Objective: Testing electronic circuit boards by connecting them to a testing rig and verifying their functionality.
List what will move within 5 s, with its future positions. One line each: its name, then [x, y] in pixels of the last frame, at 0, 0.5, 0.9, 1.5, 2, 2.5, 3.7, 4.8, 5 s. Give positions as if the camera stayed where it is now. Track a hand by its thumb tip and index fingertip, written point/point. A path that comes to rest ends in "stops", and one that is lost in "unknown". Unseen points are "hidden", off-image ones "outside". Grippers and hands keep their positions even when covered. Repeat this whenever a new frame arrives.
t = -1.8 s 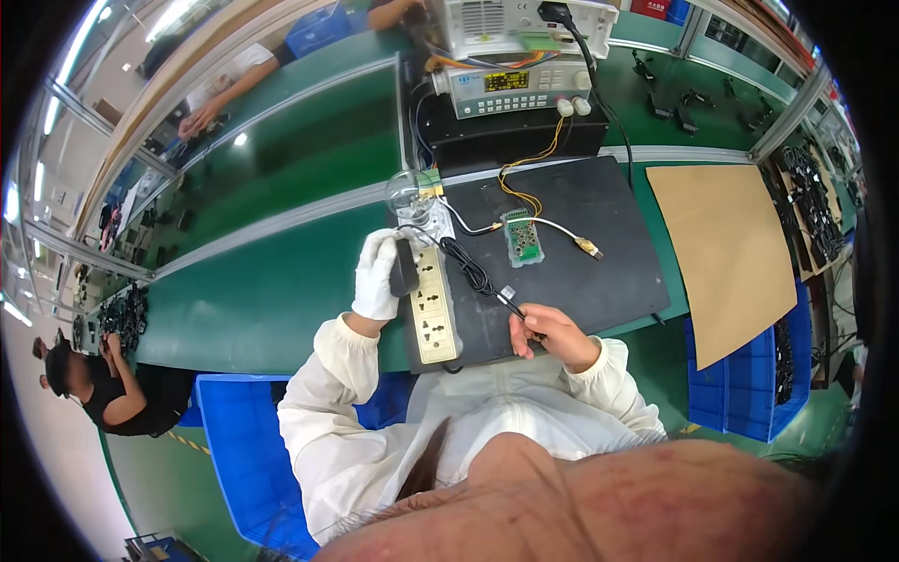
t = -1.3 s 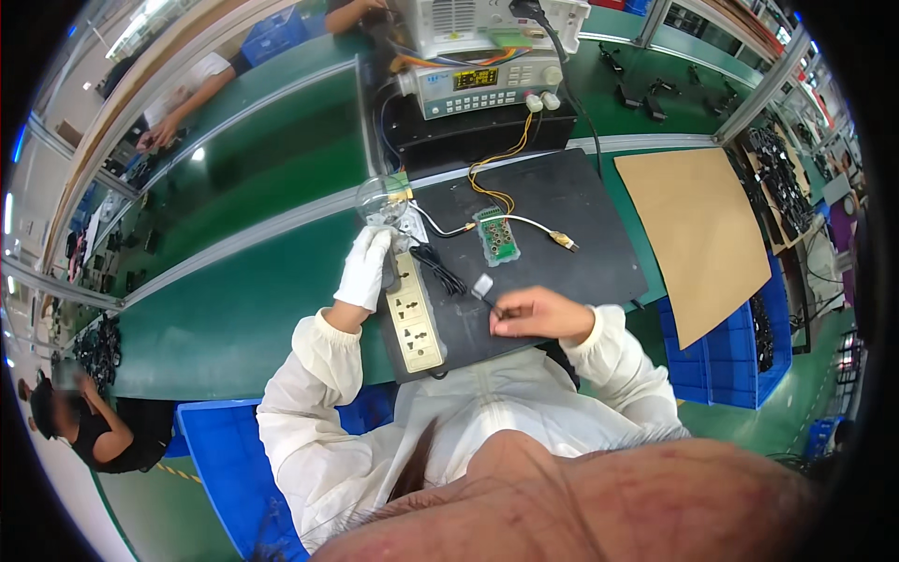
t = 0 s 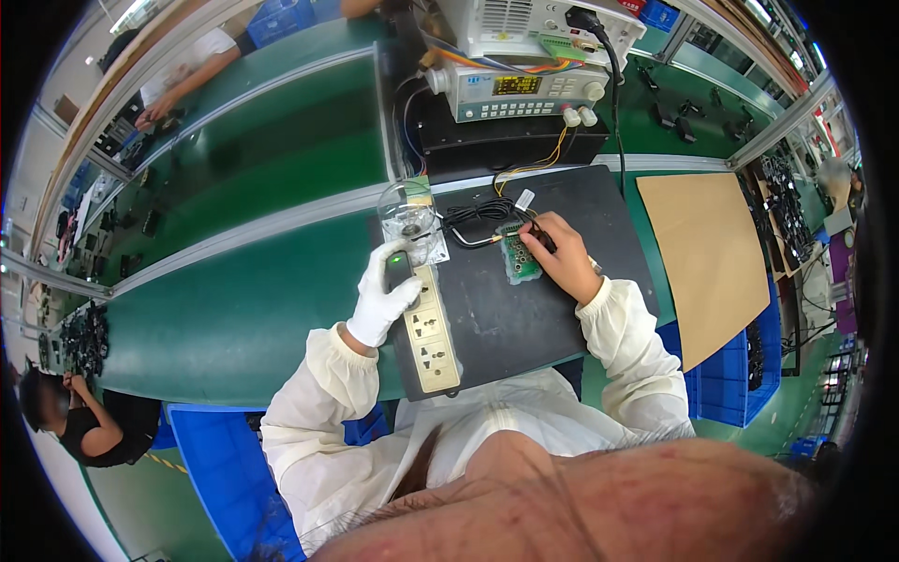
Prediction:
right hand: [528, 236]/[530, 229] [541, 231]/[537, 221] [539, 231]/[535, 222] [545, 228]/[541, 214] [534, 240]/[533, 226] [530, 231]/[527, 217] [531, 239]/[520, 224] [560, 146]/[563, 111] [551, 180]/[547, 161]

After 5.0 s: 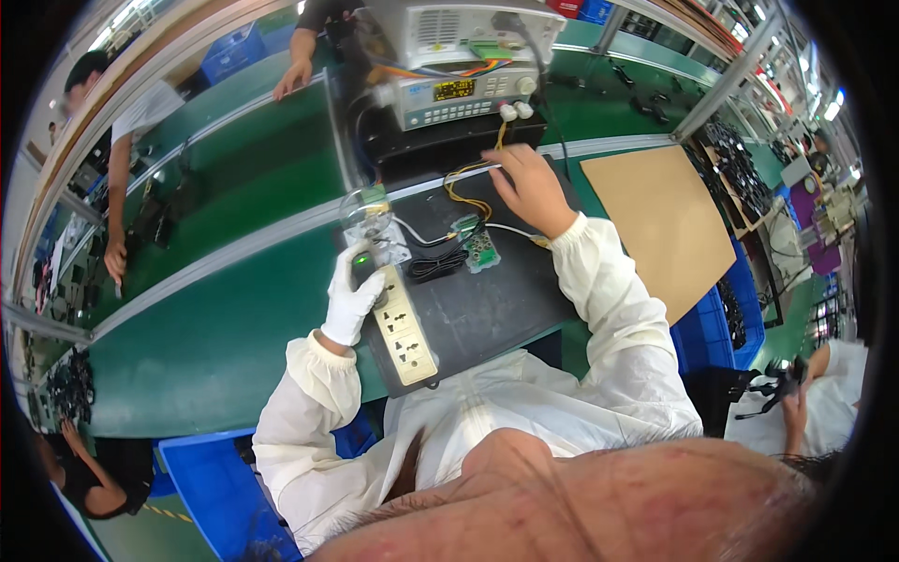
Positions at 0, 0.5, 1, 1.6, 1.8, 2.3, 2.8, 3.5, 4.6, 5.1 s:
black power adapter with bundled cable: [362, 270] [363, 268] [362, 270] [362, 271] [360, 269] [364, 282] [393, 320] [632, 164] hidden hidden
left hand: [384, 274]/[369, 244] [385, 274]/[370, 244] [384, 275]/[369, 245] [381, 276]/[368, 244] [377, 279]/[363, 249] [380, 290]/[357, 252] [418, 346]/[392, 292] [349, 256]/[332, 237] [238, 231]/[214, 235] [230, 228]/[211, 224]
right hand: [497, 172]/[491, 155] [495, 226]/[484, 211] [489, 230]/[481, 215] [489, 230]/[485, 218] [486, 229]/[486, 218] [472, 243]/[475, 234] [420, 323]/[400, 316] [647, 157]/[633, 153] [498, 172]/[488, 164] [476, 251]/[465, 222]

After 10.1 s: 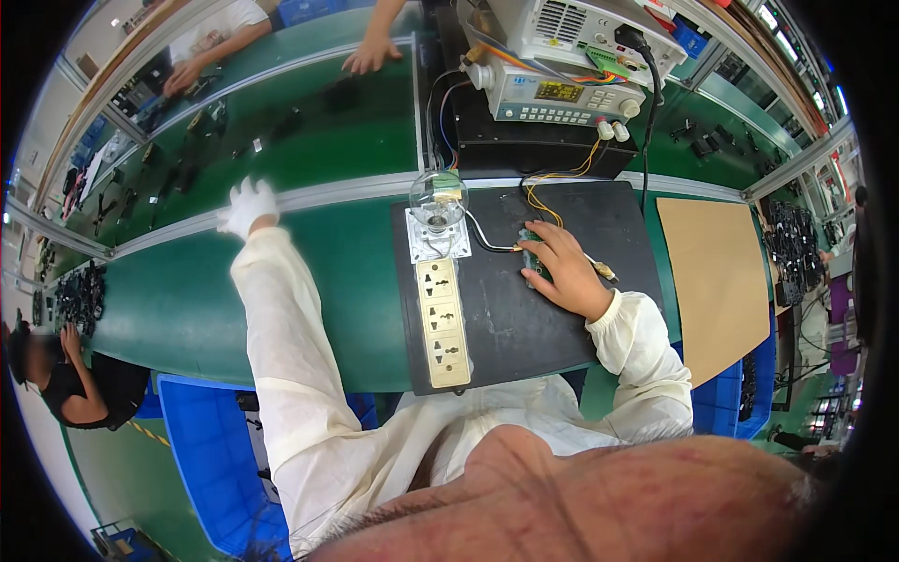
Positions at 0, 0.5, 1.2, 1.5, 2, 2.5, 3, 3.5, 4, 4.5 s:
left hand: [263, 180]/[247, 177] [263, 180]/[246, 177] [262, 179]/[246, 174] [264, 179]/[243, 179] [251, 175]/[219, 184] [226, 177]/[190, 184] [224, 174]/[209, 166] [190, 201]/[181, 194] [208, 181]/[201, 170] [200, 189]/[190, 180]

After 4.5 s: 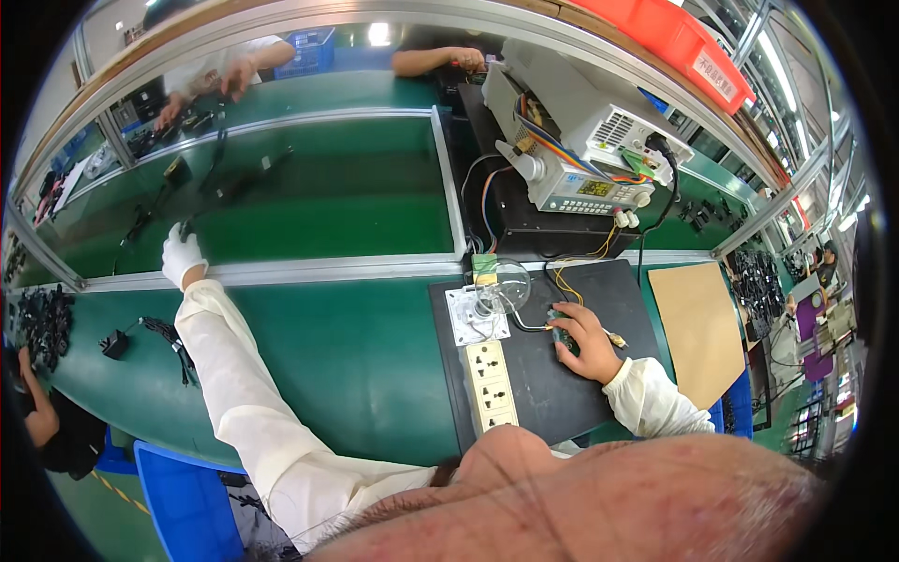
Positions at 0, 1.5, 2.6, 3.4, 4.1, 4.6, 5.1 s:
black power adapter with bundled cable: [115, 344] [115, 344] [557, 414] [556, 402] [578, 424] [583, 426] [599, 422]
left hand: [192, 235]/[183, 223] [160, 327]/[148, 323] [510, 439]/[501, 384] [475, 384]/[449, 341] [489, 415]/[513, 375] [522, 423]/[502, 380] [558, 421]/[533, 387]
right hand: [563, 347]/[556, 323] [557, 339]/[553, 317] [516, 438]/[490, 402] [565, 407]/[538, 405] [510, 454]/[523, 391] [515, 452]/[522, 395] [523, 452]/[510, 405]

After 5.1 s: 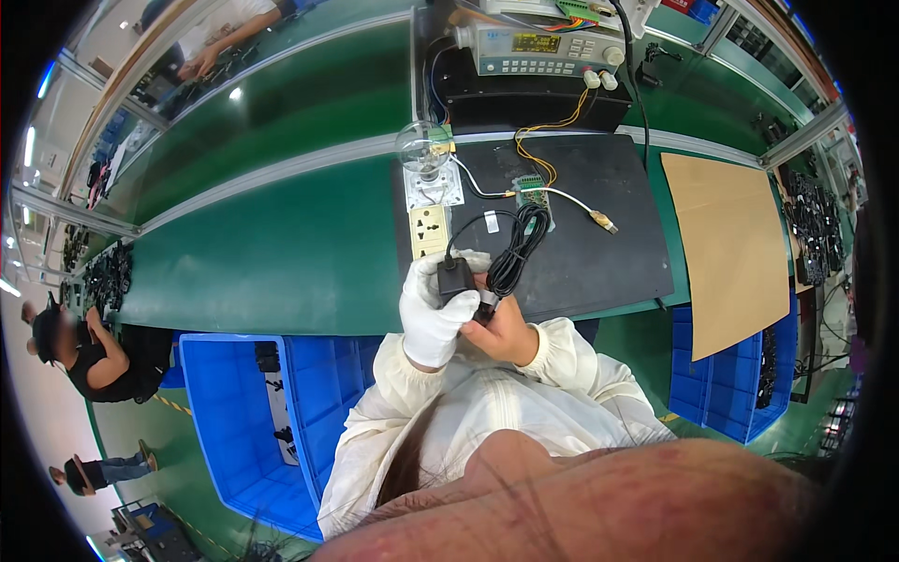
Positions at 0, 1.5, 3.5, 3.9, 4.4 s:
black power adapter with bundled cable: [455, 282] [388, 229] [424, 231] stops
left hand: [478, 293]/[454, 251] [362, 206]/[380, 186] [400, 194]/[427, 194] stops
right hand: [457, 327]/[458, 277] [523, 267]/[502, 268] [560, 189]/[556, 191] [555, 191]/[555, 191] [551, 195]/[553, 193]

